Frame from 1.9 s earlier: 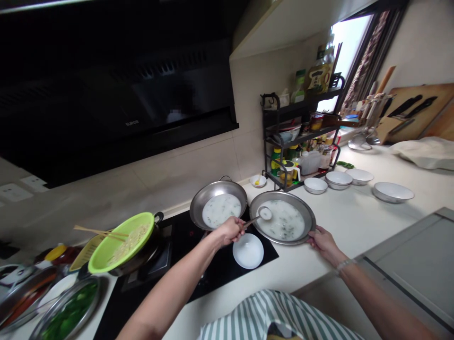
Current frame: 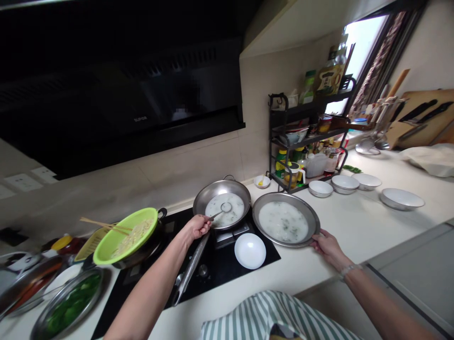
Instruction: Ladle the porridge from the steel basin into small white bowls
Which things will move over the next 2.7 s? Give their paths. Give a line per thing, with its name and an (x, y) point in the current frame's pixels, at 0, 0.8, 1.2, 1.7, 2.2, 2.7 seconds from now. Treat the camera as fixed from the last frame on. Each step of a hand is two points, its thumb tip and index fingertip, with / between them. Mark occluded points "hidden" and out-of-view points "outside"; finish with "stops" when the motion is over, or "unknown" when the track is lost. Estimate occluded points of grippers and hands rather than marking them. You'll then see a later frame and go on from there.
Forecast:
steel ladle: (216, 214) (222, 211) (251, 215) (265, 219) (217, 209) (219, 219)
left hand: (211, 219)/(209, 218) (214, 220)/(214, 216) (241, 224)/(242, 221) (248, 240)/(258, 229) (213, 219)/(216, 220) (214, 223)/(213, 222)

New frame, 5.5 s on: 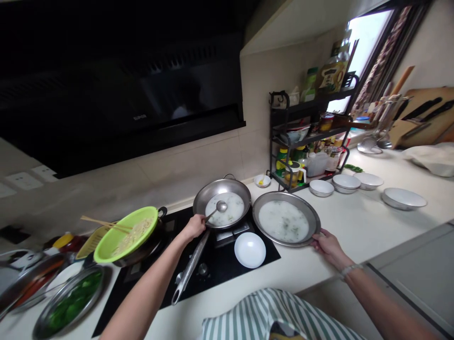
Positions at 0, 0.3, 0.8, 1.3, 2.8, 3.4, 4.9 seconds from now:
steel ladle: (213, 213) (219, 218) (219, 215) (219, 214) (259, 216) (209, 215) (220, 216)
left hand: (207, 225)/(209, 225) (213, 224)/(210, 223) (209, 221)/(208, 219) (210, 220)/(209, 218) (249, 228)/(252, 225) (206, 226)/(205, 225) (211, 222)/(210, 219)

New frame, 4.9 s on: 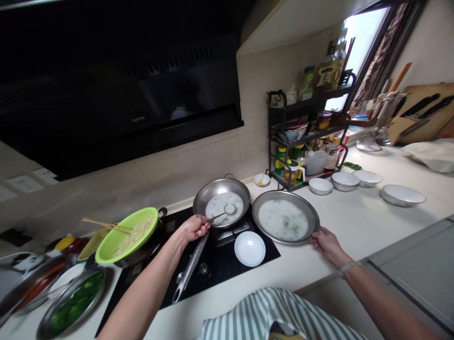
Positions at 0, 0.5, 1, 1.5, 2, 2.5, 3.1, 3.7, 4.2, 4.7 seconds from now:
steel ladle: (219, 215) (235, 210) (263, 220) (230, 203) (211, 222) (215, 216) (217, 215) (249, 216) (265, 216) (245, 217)
left hand: (210, 221)/(210, 219) (224, 220)/(226, 215) (247, 239)/(256, 232) (225, 213)/(227, 212) (204, 230)/(204, 230) (207, 220)/(205, 220) (207, 221)/(207, 218) (238, 224)/(241, 221) (249, 238)/(256, 228) unknown

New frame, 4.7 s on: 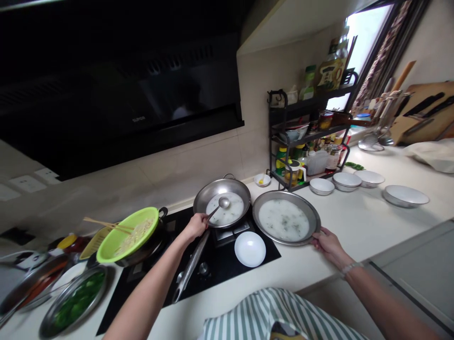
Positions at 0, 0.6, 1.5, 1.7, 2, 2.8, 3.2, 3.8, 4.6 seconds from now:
steel ladle: (245, 217) (223, 218) (219, 214) (225, 210) (247, 215) (271, 218) (285, 214) (293, 219) (293, 219)
right hand: (309, 234)/(313, 226) (309, 234)/(313, 226) (310, 234)/(313, 227) (310, 234)/(313, 227) (309, 233)/(312, 226) (291, 235)/(292, 232) (284, 233)/(286, 227) (308, 240)/(309, 232) (304, 239)/(307, 231)

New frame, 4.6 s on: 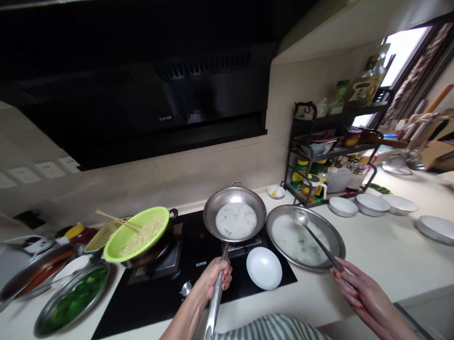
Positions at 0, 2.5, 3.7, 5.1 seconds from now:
steel ladle: (319, 242) (244, 224) (279, 228) (315, 231)
left hand: (230, 267)/(228, 263) (241, 277)/(236, 271) stops
right hand: (334, 268)/(334, 258) (274, 237)/(256, 233) (300, 235)/(293, 230) (342, 256)/(332, 244)

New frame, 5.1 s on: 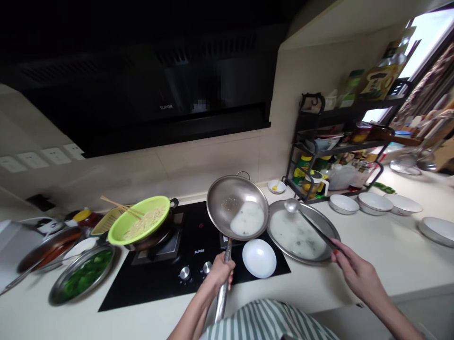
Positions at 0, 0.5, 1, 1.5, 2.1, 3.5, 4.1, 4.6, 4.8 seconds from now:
steel ladle: (312, 226) (271, 226) (279, 224) (284, 226) (317, 228) (274, 227) (275, 228) (283, 226) (298, 225)
right hand: (336, 251)/(327, 239) (287, 240)/(278, 232) (297, 233)/(291, 227) (307, 237)/(302, 231) (341, 257)/(329, 244) (291, 236)/(286, 230) (293, 237)/(289, 232) (304, 238)/(300, 232) (320, 239)/(315, 232)

